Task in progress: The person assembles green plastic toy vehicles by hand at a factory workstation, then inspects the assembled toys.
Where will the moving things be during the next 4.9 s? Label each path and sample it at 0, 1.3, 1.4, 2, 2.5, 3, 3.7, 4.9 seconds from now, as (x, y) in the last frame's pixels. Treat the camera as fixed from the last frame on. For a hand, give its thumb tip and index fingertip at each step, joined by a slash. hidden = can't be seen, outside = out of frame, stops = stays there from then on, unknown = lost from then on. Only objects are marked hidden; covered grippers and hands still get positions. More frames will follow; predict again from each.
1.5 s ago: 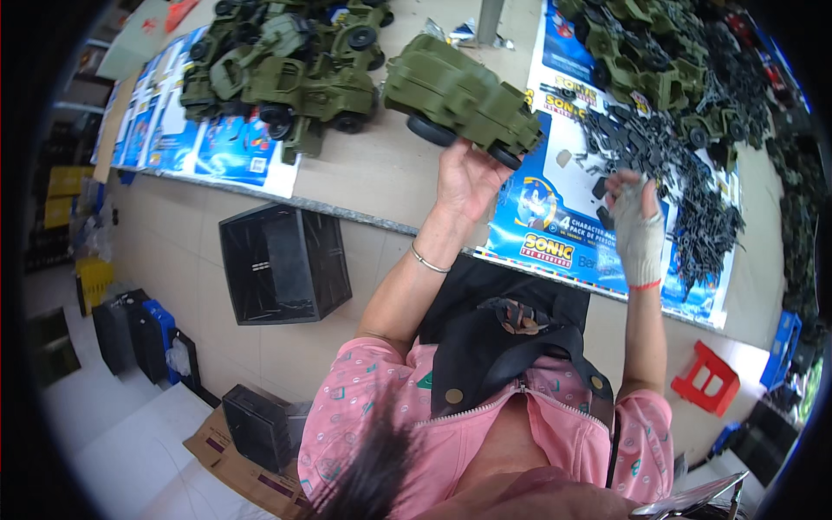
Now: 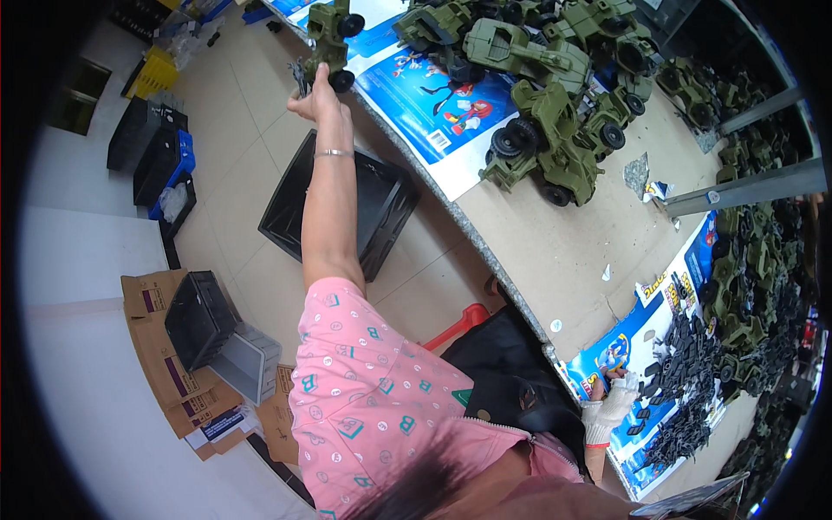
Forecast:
green toy jeep: (523, 55) (523, 55) (523, 55) (523, 55) outside (618, 329) (626, 357) (622, 386)
left hand: (330, 62)/(304, 86) (287, 75)/(281, 89) (277, 56)/(273, 71) (523, 42)/(536, 15) (554, 26)/outside (634, 326)/(639, 287) (629, 350)/(649, 322) (625, 370)/(644, 344)
right hand: (597, 382)/(606, 375) (598, 387)/(610, 387) (603, 375)/(615, 378) (600, 375)/(608, 379) (597, 375)/(607, 368) (678, 345)/(680, 340) (685, 330)/(688, 323) (689, 336)/(690, 323)

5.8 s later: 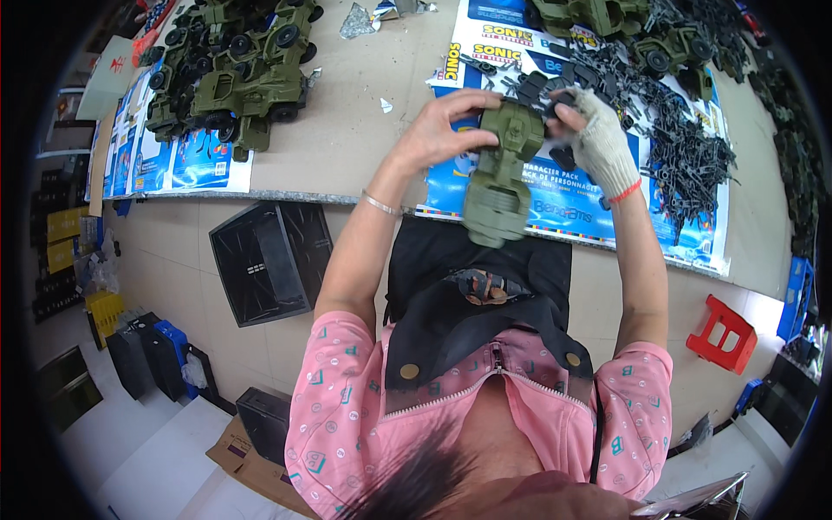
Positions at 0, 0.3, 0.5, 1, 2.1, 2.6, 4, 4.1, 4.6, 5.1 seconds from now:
green toy jeep: (503, 172) (507, 177) (506, 176) (516, 180) (407, 59) (499, 157) (531, 169) (530, 170) (534, 187) (512, 42)
black plastic twin-seat piece: (543, 96) (529, 107) (527, 106) (520, 111) (448, 42) (485, 89) (505, 105) (503, 106) (484, 59) (463, 14)
left hand: (498, 144)/(498, 104) (498, 148)/(497, 111) (497, 148)/(496, 108) (503, 153)/(491, 108) (381, 63)/(397, 46) (475, 137)/(474, 90) (503, 154)/(495, 110) (504, 154)/(494, 107) (525, 177)/(505, 122) (495, 45)/(444, 9)
right hand: (561, 99)/(551, 96) (540, 115)/(548, 98) (535, 118)/(543, 104) (539, 131)/(547, 116) (633, 188)/(620, 185) (609, 212)/(614, 185) (521, 125)/(521, 111) (527, 127)/(526, 117) (478, 136)/(468, 100) (515, 104)/(527, 14)

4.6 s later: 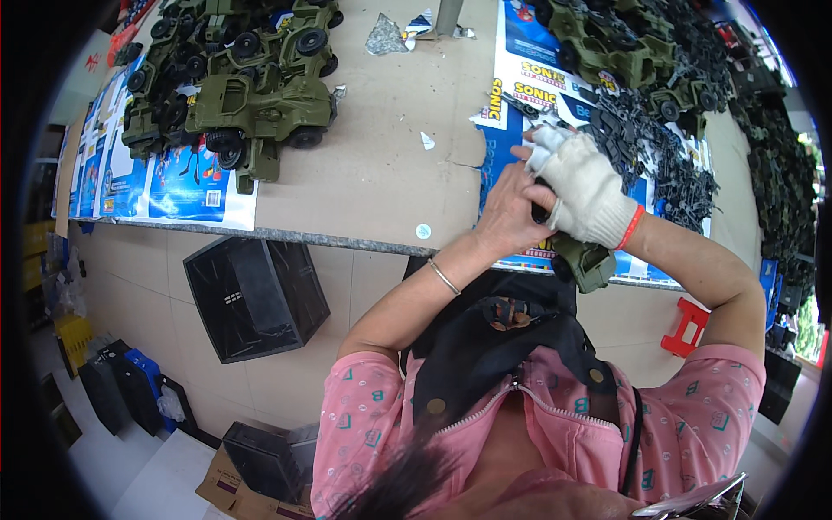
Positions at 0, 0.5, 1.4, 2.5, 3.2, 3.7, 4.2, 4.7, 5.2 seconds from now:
green toy jeep: (568, 231) (560, 86) hidden hidden hidden hidden hidden hidden hidden
green toy jeep: (260, 110) (260, 110) (215, 82) (556, 188) (556, 188) (539, 183) (535, 189) (540, 198) (550, 210)
black plastic twin-seat piece: (538, 104) (524, 53) hidden hidden hidden hidden hidden hidden hidden
black plastic twin-seat piece: hidden hidden hidden (635, 236) (606, 272) (585, 133) (552, 126) (537, 129) (539, 150)
left hand: (557, 221)/(548, 169) (548, 90)/(500, 42) (223, 93)/(172, 63) (606, 294)/(623, 226) (598, 260)/(596, 261) (528, 150)/(529, 119) (523, 153)/(523, 124) (517, 163)/(531, 114) (523, 191)/(531, 145)
right hand: (532, 186)/(521, 146) (572, 159)/(595, 71) (601, 129)/(602, 101) (620, 244)/(628, 228) (628, 295)/(643, 249) (600, 140)/(588, 135) (565, 139)/(574, 127) (556, 136)/(557, 120) (630, 170)/(637, 160)

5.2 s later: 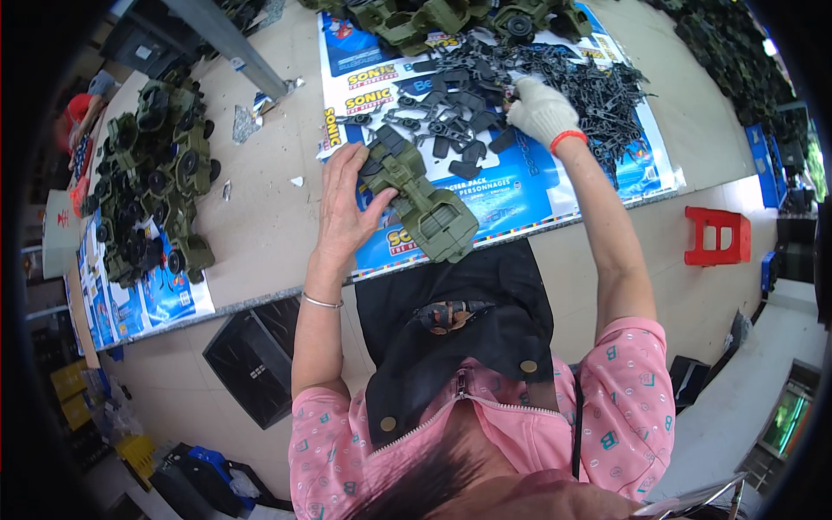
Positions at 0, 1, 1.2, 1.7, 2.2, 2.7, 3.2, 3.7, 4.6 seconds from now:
green toy jeep: (416, 198) (436, 205) (441, 213) (435, 209) (362, 60) hidden hidden hidden hidden
green toy jeep: hidden hidden hidden hidden hidden (123, 137) (264, 196) (372, 181) (360, 192)
black plastic twin-seat piece: (380, 149) (397, 164) hidden hidden hidden hidden hidden hidden hidden
thin black plastic toy gun part: (508, 91) (426, 158) hidden hidden hidden hidden hidden hidden hidden
left hand: (387, 192)/(365, 151) (415, 196)/(381, 159) (425, 202)/(393, 172) (427, 198)/(389, 174) (349, 96)/(299, 63) (143, 140)/(111, 153) (237, 201)/(238, 184) (363, 176)/(348, 181) (360, 189)/(344, 179)
right hand: (512, 109)/(520, 95) (422, 148)/(433, 135) (369, 175)/(368, 151) (378, 160)/(379, 148) (420, 105)/(417, 35) (450, 66)/(450, 57) (374, 134)/(379, 111) (468, 110)/(476, 89) (483, 164)/(476, 155)

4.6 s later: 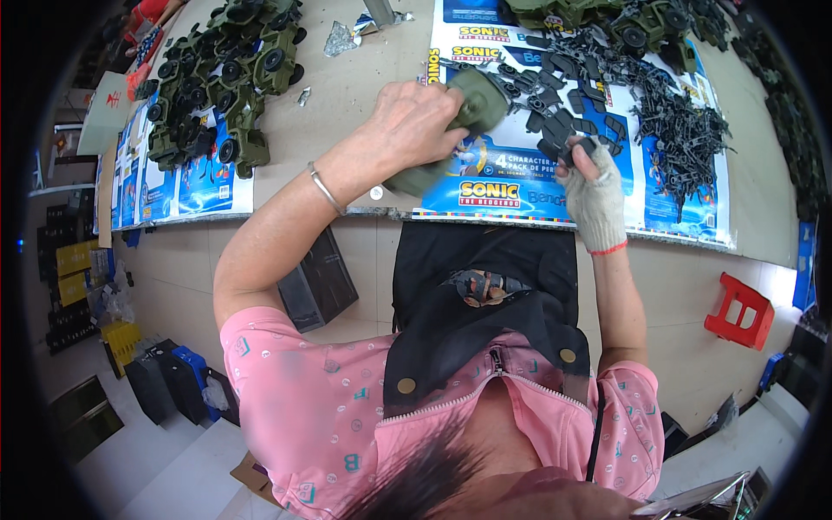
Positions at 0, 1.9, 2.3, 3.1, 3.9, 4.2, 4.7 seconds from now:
green toy jeep: (449, 133) (481, 171) (491, 169) (519, 177) (516, 190) (519, 181) outside
black plastic twin-seat piece: (569, 138) (482, 102) (485, 106) (491, 123) hidden hidden hidden
thin black plastic toy gun part: hidden hidden (644, 121) (514, 120) hidden hidden hidden
left hand: (449, 130)/(436, 115) (463, 138)/(461, 75) (464, 147)/(472, 102) (494, 161)/(483, 117) (504, 170)/(492, 124) (509, 165)/(493, 128) outside
right hand: (574, 149)/(567, 139) (494, 110)/(503, 101) (638, 132)/(648, 131) (530, 131)/(525, 120) (475, 144)/(475, 114) (464, 128)/(465, 99) outside

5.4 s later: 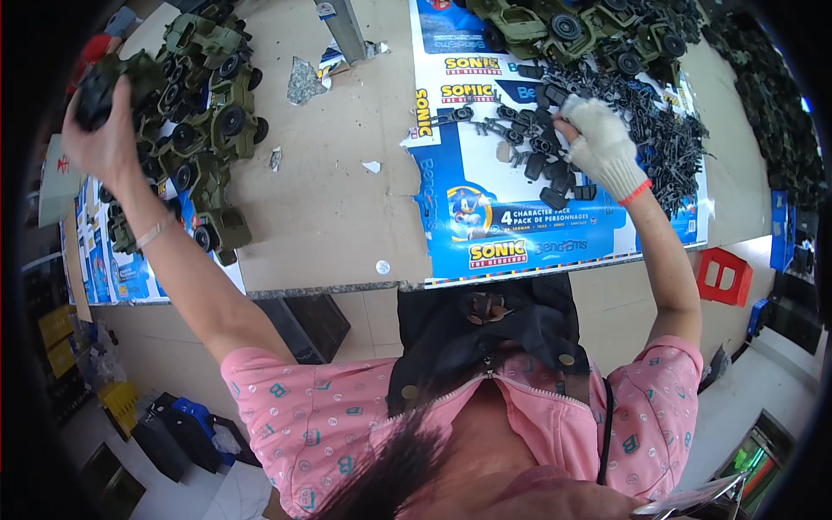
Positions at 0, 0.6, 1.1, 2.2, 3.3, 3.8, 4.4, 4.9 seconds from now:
green toy jeep: (120, 86) (494, 203) (518, 220) (498, 227) (508, 235) (511, 234) (509, 234) (521, 228)
black plastic twin-seat piece: hidden (542, 97) (563, 143) (491, 148) (482, 164) (476, 161) (475, 162) (489, 165)
thin black plastic toy gun part: hidden hidden hidden hidden hidden (646, 179) (653, 175) (663, 179)
left hand: (129, 77)/(97, 80) (446, 181)/(434, 136) (547, 149)/(549, 136) (479, 198)/(463, 152) (463, 210)/(463, 161) (463, 207)/(459, 160) (467, 206)/(460, 161) (487, 206)/(473, 164)
right hand: (560, 125)/(561, 120) (553, 121)/(554, 105) (571, 158)/(574, 140) (504, 160)/(512, 151) (645, 193)/(646, 182) (643, 197)/(645, 179) (651, 190)/(653, 178) (662, 187)/(665, 166)

